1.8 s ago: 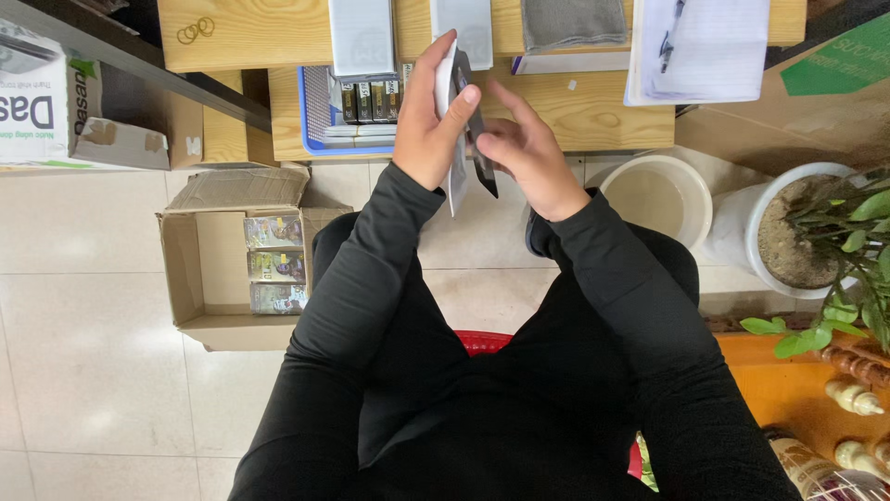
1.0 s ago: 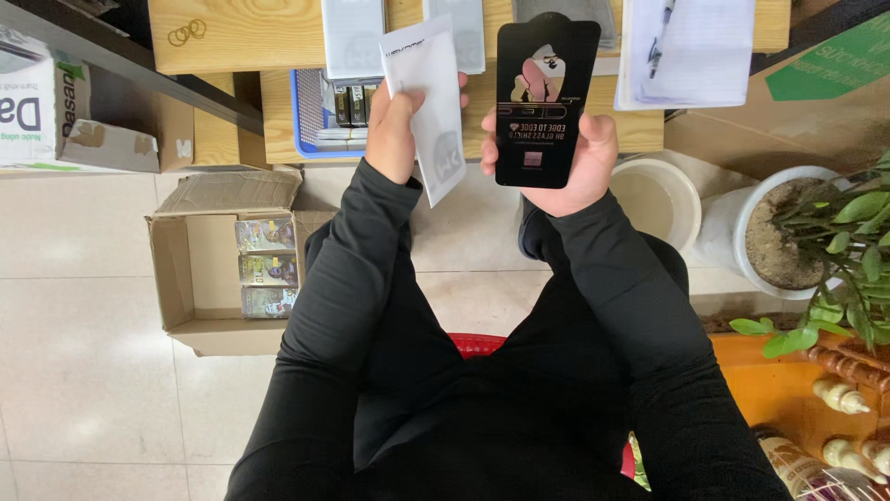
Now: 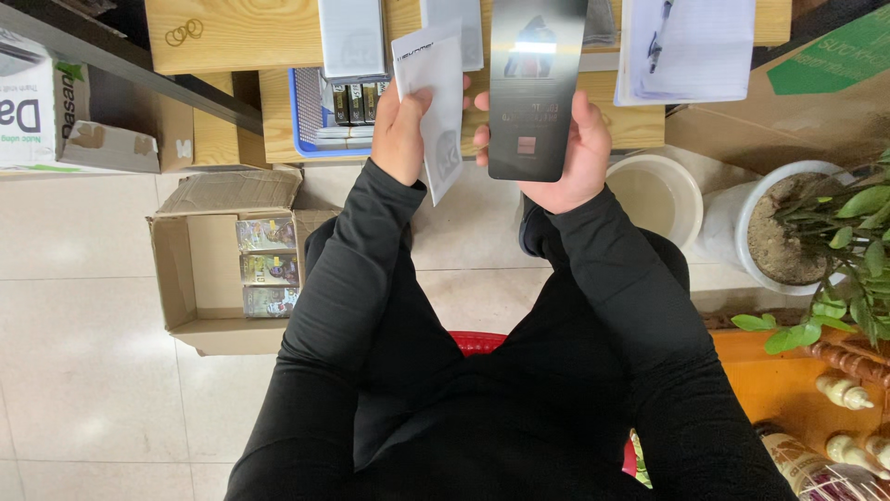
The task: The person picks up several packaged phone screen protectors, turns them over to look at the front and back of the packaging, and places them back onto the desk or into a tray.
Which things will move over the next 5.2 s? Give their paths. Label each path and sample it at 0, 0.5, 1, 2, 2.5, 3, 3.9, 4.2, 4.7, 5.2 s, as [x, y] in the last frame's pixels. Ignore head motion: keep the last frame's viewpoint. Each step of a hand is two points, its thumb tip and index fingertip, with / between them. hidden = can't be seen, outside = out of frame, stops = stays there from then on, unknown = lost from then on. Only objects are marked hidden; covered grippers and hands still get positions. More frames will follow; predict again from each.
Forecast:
black glass screen protector: [533, 86] [535, 88] [535, 89] [583, 71] [548, 100] [570, 99] [580, 56] [596, 46] [570, 55] [566, 49]
white protector sleeve: [434, 110] [436, 111] [439, 114] [468, 120] [472, 139] [466, 125] [475, 113] [476, 97] [460, 109] [455, 106]
left hand: [426, 103]/[452, 75] [431, 102]/[460, 80] [431, 99]/[466, 90] [468, 115]/[470, 107] [488, 125]/[485, 111] [470, 105]/[470, 115] [467, 101]/[471, 103] [467, 97]/[469, 91] [465, 107]/[473, 102] [459, 102]/[464, 93]
right hand: [581, 97]/[510, 83] [576, 104]/[519, 50] [577, 106]/[522, 71] [596, 101]/[603, 23] [561, 132]/[547, 55] [584, 137]/[553, 71] [602, 77]/[579, 22] [615, 57]/outside [569, 67]/outside [553, 52]/[650, 2]

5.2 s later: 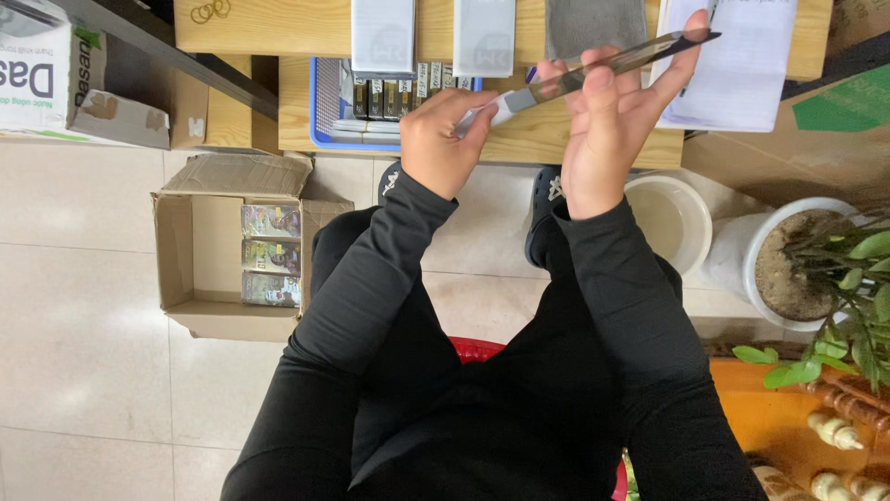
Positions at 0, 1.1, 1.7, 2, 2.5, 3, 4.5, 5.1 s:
black glass screen protector: [609, 68] [561, 66] hidden hidden hidden hidden hidden hidden
white protector sleeve: [487, 114] [495, 119] [475, 151] [483, 154] [494, 148] [459, 120] [543, 149] [555, 167]
left hand: [491, 111]/[498, 102] [514, 125]/[500, 131] [504, 110]/[499, 103] [502, 116]/[496, 104] [512, 140]/[501, 127] [436, 59]/[444, 82] [554, 166]/[532, 151] [564, 172]/[529, 181]
right hand: [599, 71]/[700, 29] [515, 89]/[624, 14] [506, 143]/[496, 103] [506, 140]/[499, 105] [525, 127]/[522, 100] [452, 177]/[451, 188] [540, 91]/[569, 122] [587, 73]/[624, 119]

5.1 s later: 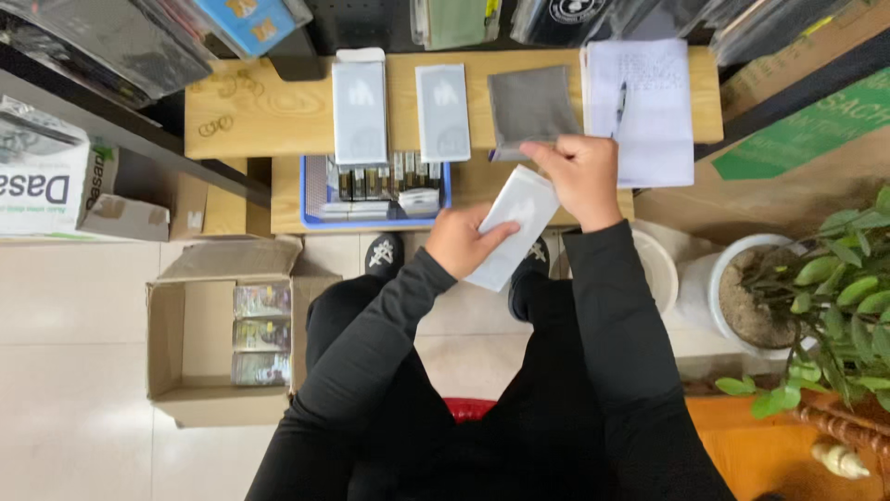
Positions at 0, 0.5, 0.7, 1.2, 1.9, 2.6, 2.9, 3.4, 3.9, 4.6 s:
white protector sleeve: [512, 227] [451, 173] [439, 195] [441, 206] [442, 213] [499, 180] [503, 201] [349, 107] [353, 105] [360, 103]
left hand: [519, 231]/[491, 241] [409, 149]/[425, 175] [400, 145]/[415, 169] [450, 180]/[442, 174] [411, 147]/[392, 181] [490, 202]/[483, 213] [494, 219]/[486, 230] [343, 120]/[331, 91] [383, 143]/[351, 119] [395, 141]/[352, 114]
right hand: [527, 151]/[563, 184] [435, 226]/[450, 259] [436, 246]/[455, 273] [452, 258]/[464, 260] [479, 242]/[512, 263] [506, 167]/[496, 192] [550, 135]/[541, 163] [503, 164]/[496, 183] [476, 205]/[481, 217] [467, 233]/[469, 220]

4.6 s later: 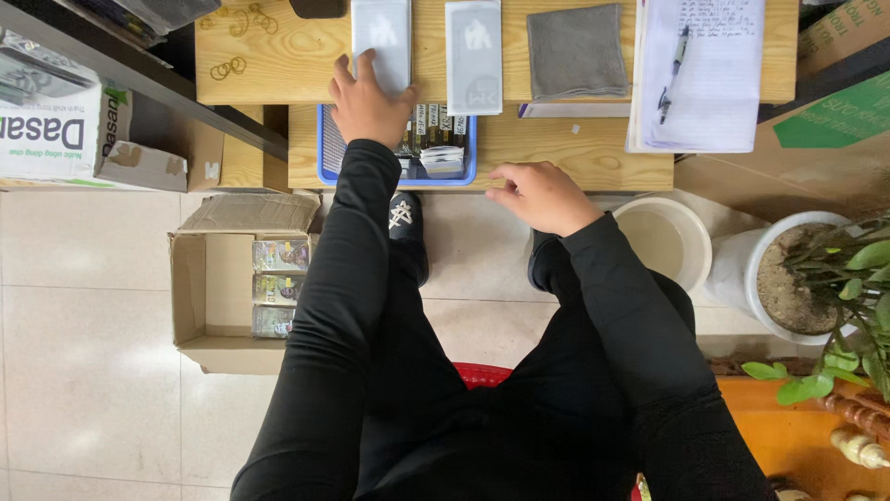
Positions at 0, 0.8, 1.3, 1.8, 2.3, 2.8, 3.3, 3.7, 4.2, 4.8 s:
white protector sleeve: [474, 57] [474, 57] [528, 90] [464, 143] [474, 143] [510, 201] [541, 234] [548, 247] [524, 247] [476, 189]
black glass screen protector: hidden hidden hidden hidden [472, 51] [538, 116] [579, 137] [618, 126] [569, 159] [508, 187]
left hand: [417, 93]/[371, 60] [466, 112]/[464, 123] [493, 143]/[486, 140] [421, 103]/[495, 102] [439, 103]/[515, 114] [481, 149]/[559, 185] [525, 197]/[593, 214] [543, 221]/[599, 227] [516, 177]/[586, 193] [480, 146]/[547, 156]
right hand: [491, 199]/[494, 184] [502, 201]/[500, 191] [517, 142]/[508, 150] [476, 188]/[469, 219] [488, 187]/[483, 191] [602, 149]/[540, 95] [641, 129]/[568, 87] [712, 89]/[658, 40] [644, 101]/[599, 73] [558, 138]/[536, 119]

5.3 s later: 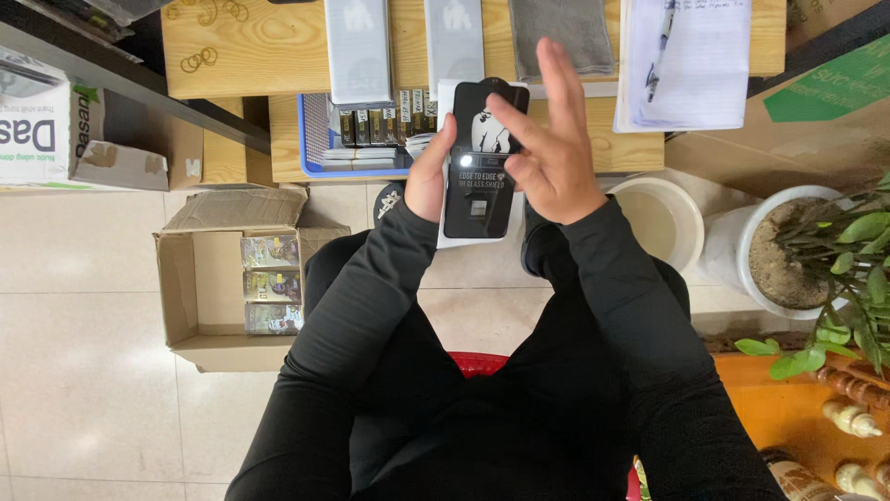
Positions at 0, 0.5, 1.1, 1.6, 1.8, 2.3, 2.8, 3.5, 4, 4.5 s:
white protector sleeve: [444, 164] [398, 203] [458, 160] [376, 69] [417, 83] [462, 115] [379, 71] [469, 121] [409, 201] [461, 109]
black glass screen protector: [483, 159] [412, 113] [492, 172] [423, 116] [451, 139] [489, 169] [430, 120] [490, 175] [415, 111] [481, 164]
left hand: [454, 123]/[510, 125] [362, 82]/[434, 66] [471, 131]/[524, 150] [380, 82]/[459, 85] [423, 101]/[481, 96] [468, 130]/[516, 146] [384, 84]/[456, 86] [475, 137]/[525, 149] [368, 81]/[433, 68] [466, 123]/[506, 127]
right hand: [515, 168]/[489, 107] [430, 265]/[400, 216] [537, 152]/[524, 85] [425, 248]/[405, 195] [449, 208]/[434, 157] [529, 157]/[522, 79] [427, 248]/[401, 207] [539, 155]/[509, 91] [439, 258]/[404, 198] [503, 175]/[472, 112]

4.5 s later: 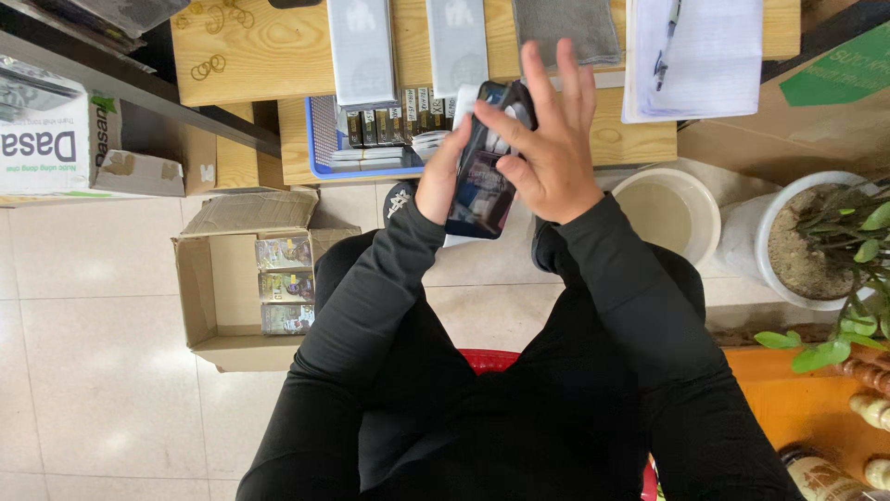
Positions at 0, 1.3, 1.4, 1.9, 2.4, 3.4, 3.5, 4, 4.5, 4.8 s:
white protector sleeve: [463, 109] [456, 106] [466, 109] [469, 117] [423, 93] [326, 74] [308, 69] [424, 186] [429, 170] [427, 169]
black glass screen protector: [485, 163] [481, 160] [491, 163] [486, 158] [465, 144] [393, 107] [375, 100] [408, 111] [409, 107] [401, 107]
left hand: [469, 123]/[509, 125] [454, 123]/[475, 112] [464, 126]/[521, 135] [474, 130]/[484, 100] [425, 113]/[493, 111] [340, 81]/[412, 52] [320, 78]/[377, 40] [348, 88]/[391, 54] [343, 91]/[364, 58] [337, 93]/[365, 62]
right hand: [506, 173]/[473, 112] [500, 187]/[466, 121] [515, 172]/[479, 106] [490, 181]/[473, 104] [531, 142]/[525, 63] [474, 209]/[442, 151] [468, 220]/[432, 164] [445, 241]/[413, 185] [456, 237]/[429, 178] [464, 214]/[434, 156]

